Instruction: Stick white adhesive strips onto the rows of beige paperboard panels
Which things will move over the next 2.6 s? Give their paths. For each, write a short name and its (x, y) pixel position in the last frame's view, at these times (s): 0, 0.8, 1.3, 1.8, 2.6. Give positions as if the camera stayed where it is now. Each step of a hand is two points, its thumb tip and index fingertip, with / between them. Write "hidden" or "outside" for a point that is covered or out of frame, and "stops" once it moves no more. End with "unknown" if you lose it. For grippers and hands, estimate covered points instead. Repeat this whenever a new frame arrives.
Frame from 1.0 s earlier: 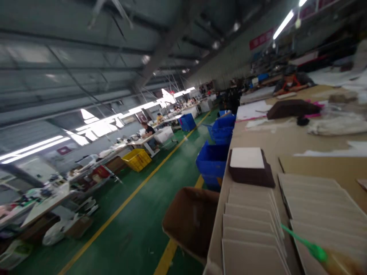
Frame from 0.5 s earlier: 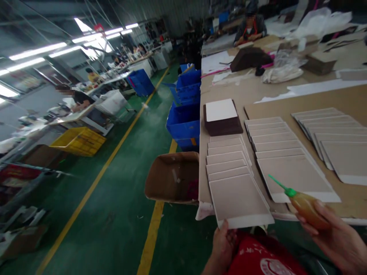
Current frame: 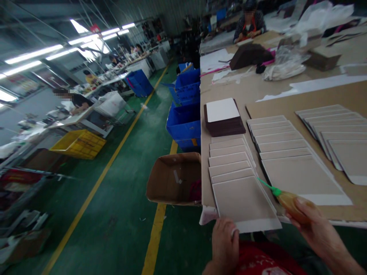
glue bottle with green nozzle: (291, 205) (287, 197) (281, 196) (274, 194) (250, 195)
left hand: (237, 232)/(238, 229) (247, 221)/(231, 198) (240, 213)/(231, 198) stops
right hand: (294, 201)/(293, 200) (282, 195)/(290, 193) unknown

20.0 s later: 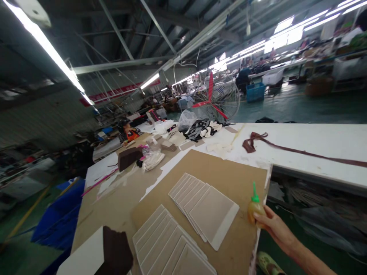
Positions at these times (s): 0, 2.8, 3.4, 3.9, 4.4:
bunch of white strips: hidden (224, 153) (222, 150) (214, 187) (209, 215)
right hand: (255, 213)/(252, 206) (217, 151)/(223, 148) (220, 145)/(222, 147) (208, 183)/(210, 192) (214, 197)/(220, 204)

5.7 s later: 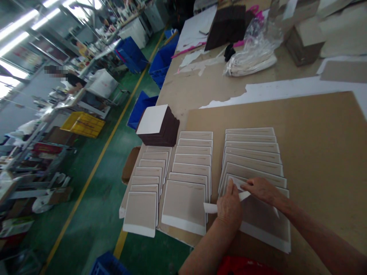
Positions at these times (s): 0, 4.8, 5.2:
bunch of white strips: (213, 208) (243, 211) hidden
white adhesive strip: (248, 191) (259, 188) (259, 188)
white adhesive strip: hidden (308, 214) (302, 245)
left hand: (232, 201)/(235, 185) (260, 215)/(257, 221) unknown
right hand: (242, 185)/(249, 193) (299, 186)/(296, 186) (274, 222)/(273, 228)

